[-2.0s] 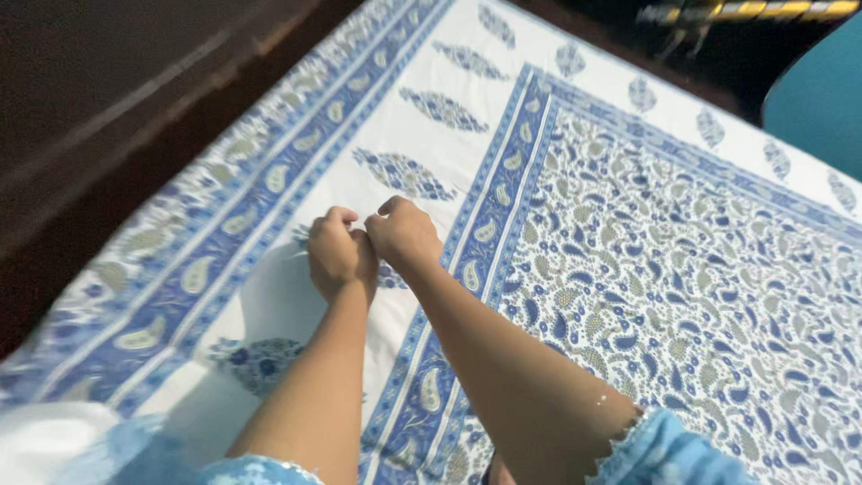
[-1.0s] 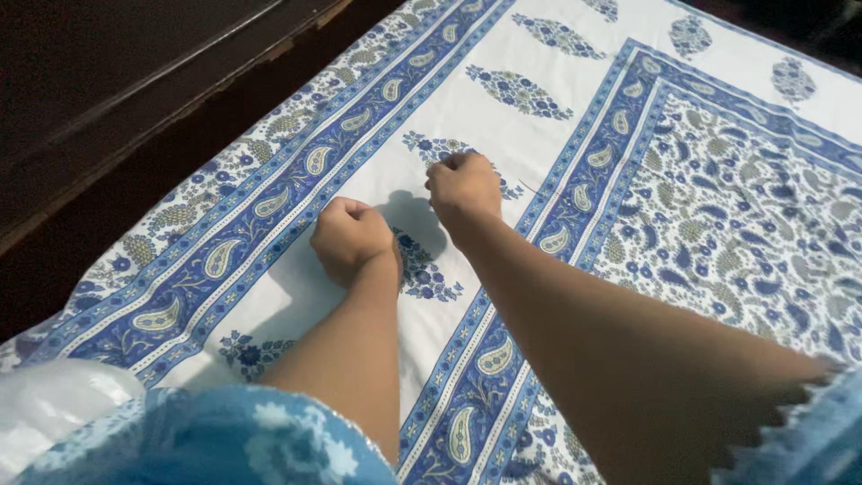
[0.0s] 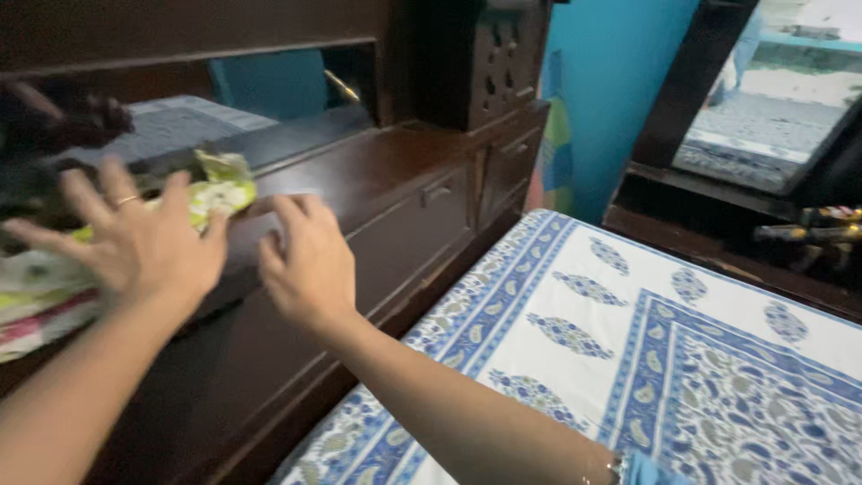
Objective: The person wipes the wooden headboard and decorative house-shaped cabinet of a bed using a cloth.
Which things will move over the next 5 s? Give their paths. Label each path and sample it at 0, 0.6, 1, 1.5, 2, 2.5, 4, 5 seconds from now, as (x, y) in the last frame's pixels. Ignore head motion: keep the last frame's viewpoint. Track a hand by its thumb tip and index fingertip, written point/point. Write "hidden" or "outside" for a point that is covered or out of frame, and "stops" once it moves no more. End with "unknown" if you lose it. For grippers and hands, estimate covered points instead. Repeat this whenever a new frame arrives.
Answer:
green and white patterned cloth with pink trim: (114, 249) (164, 220) (343, 153) (397, 150) (383, 157) (392, 159) (414, 158) (410, 161)
left hand: (211, 218)/(169, 187) (180, 252)/(153, 243) (369, 183)/(355, 168) (401, 172)/(392, 155) (394, 175)/(381, 157) (402, 174)/(392, 152) (427, 161)/(417, 161) (418, 178)/(409, 162)
right hand: (271, 233)/(261, 209) (138, 229)/(133, 205) (356, 157)/(350, 154) (409, 147)/(406, 146) (378, 165)/(383, 149) (381, 170)/(389, 158) (407, 166)/(409, 154) (401, 168)/(412, 147)

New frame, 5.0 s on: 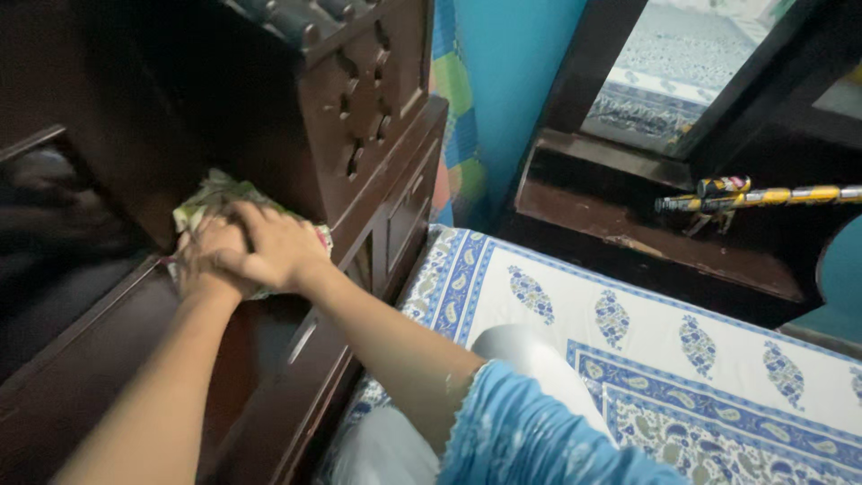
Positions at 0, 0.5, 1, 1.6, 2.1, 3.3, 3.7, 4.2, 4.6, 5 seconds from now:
green and white patterned cloth with pink trim: (240, 226) (277, 242) (371, 169) (424, 97) (431, 115) outside outside (210, 295) (266, 240) hidden
left hand: (263, 245)/(242, 217) (336, 247)/(303, 234) (392, 193)/(386, 181) (451, 113)/(442, 93) (432, 140)/(417, 116) outside outside (208, 328)/(150, 307) (171, 236)/(168, 227) unknown
right hand: (219, 259)/(237, 202) (314, 236)/(307, 229) (403, 149)/(404, 148) (447, 76)/(441, 73) (412, 111)/(408, 100) outside outside (189, 341)/(164, 315) (164, 245)/(147, 201) unknown

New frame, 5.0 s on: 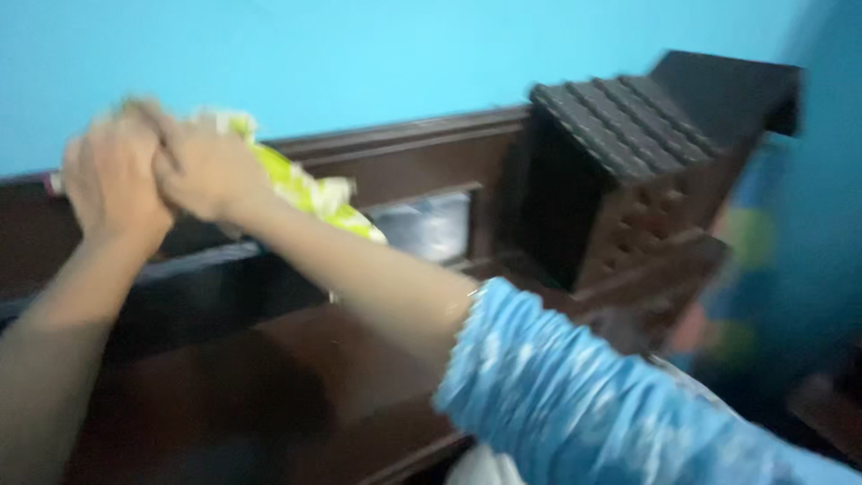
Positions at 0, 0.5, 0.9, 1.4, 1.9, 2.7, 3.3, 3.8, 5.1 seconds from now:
green and white patterned cloth with pink trim: (249, 162) (322, 185) (508, 133) (530, 140) (527, 260) (516, 264) (649, 282) (643, 259) (633, 275)
left hand: (184, 164)/(158, 145) (275, 169)/(262, 147) (489, 104)/(479, 99) (538, 120)/(533, 94) (526, 286)/(513, 254) (522, 280)/(515, 264) (667, 310)/(688, 291) (647, 242)/(666, 216) (616, 281)/(622, 275)
right hand: (164, 156)/(152, 105) (276, 165)/(267, 118) (493, 119)/(480, 75) (526, 156)/(528, 108) (532, 293)/(520, 254) (541, 307)/(535, 279) (671, 303)/(671, 296) (660, 282)/(674, 247) (663, 318)/(656, 302)

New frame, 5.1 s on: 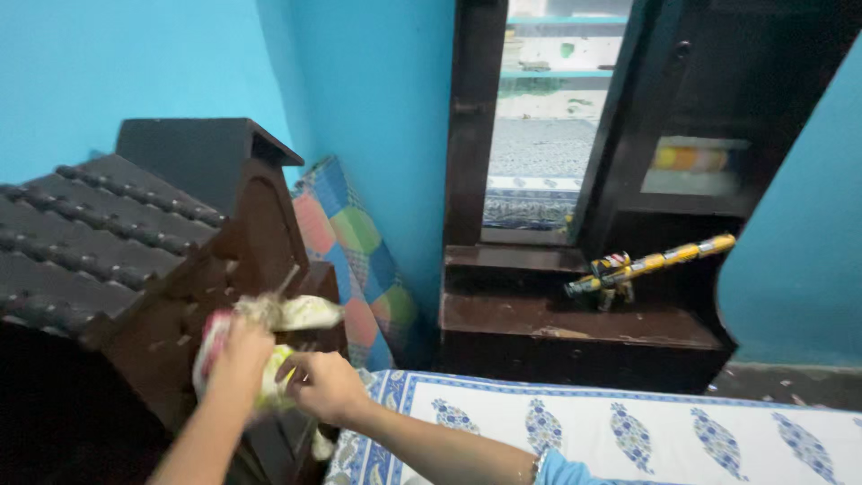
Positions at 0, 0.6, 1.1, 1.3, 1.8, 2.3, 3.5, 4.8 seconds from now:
green and white patterned cloth with pink trim: (256, 350) (216, 441) outside (3, 310) outside outside (239, 356) (102, 213)
left hand: (252, 359)/(256, 346) (222, 375)/(239, 361) outside outside outside outside (245, 244)/(220, 251) outside
right hand: (297, 384)/(284, 371) (256, 362)/(247, 362) outside outside outside outside (236, 265)/(224, 239) outside

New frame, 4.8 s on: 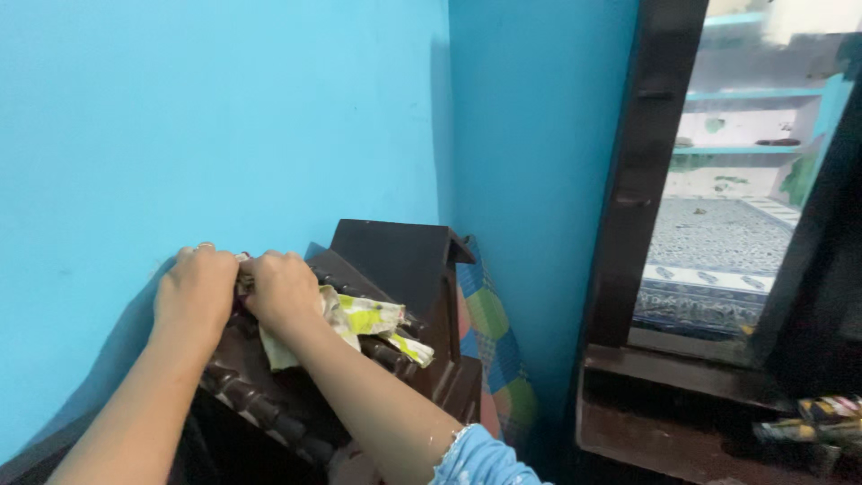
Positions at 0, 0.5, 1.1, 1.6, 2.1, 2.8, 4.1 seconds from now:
green and white patterned cloth with pink trim: (323, 317) (366, 391) (502, 410) (402, 375) (305, 332) (358, 335) (389, 307)
left hand: (231, 267)/(223, 271) (300, 317)/(299, 316) (433, 387)/(418, 358) (346, 316)/(348, 306) (230, 285)/(227, 281) (322, 302)/(324, 283) (356, 255)/(361, 258)
right hand: (254, 289)/(240, 271) (321, 357)/(310, 330) (462, 365)/(431, 344) (366, 334)/(365, 311) (253, 282)/(241, 268) (350, 316)/(344, 294) (377, 276)/(373, 273)

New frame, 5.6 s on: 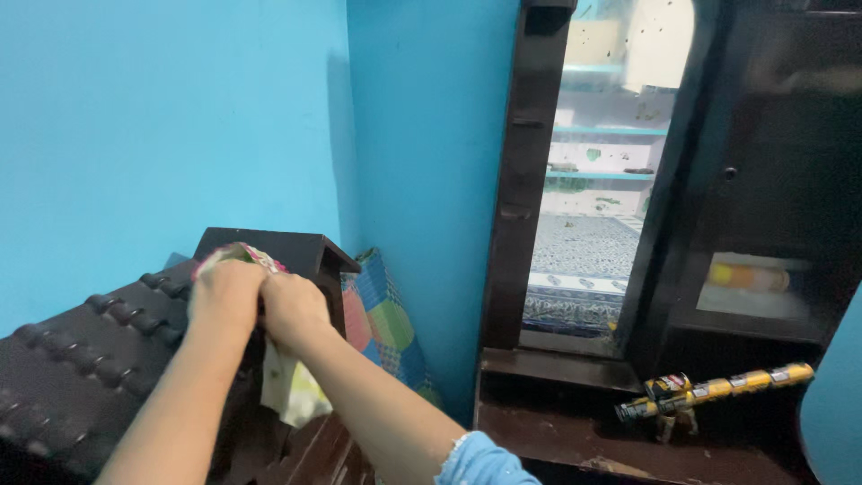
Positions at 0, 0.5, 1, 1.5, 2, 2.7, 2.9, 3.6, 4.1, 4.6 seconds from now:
green and white patterned cloth with pink trim: (276, 330) (326, 362) (324, 296) (307, 275) (301, 302) (317, 289) (321, 277) (318, 282) (323, 290) (307, 260)
left hand: (256, 279)/(258, 279) (313, 353)/(299, 317) (347, 288)/(328, 265) (267, 224)/(249, 225) (234, 263)/(225, 276) (267, 248)/(258, 263) (277, 242)/(270, 253) (283, 242)/(283, 249) (281, 250)/(247, 248) (264, 249)/(240, 215)
right hand: (266, 315)/(271, 307) (315, 333)/(308, 325) (354, 323)/(350, 295) (282, 239)/(281, 235) (260, 286)/(256, 291) (278, 261)/(273, 268) (297, 248)/(303, 253) (293, 256)/(283, 249) (305, 278)/(308, 267) (289, 228)/(291, 230)

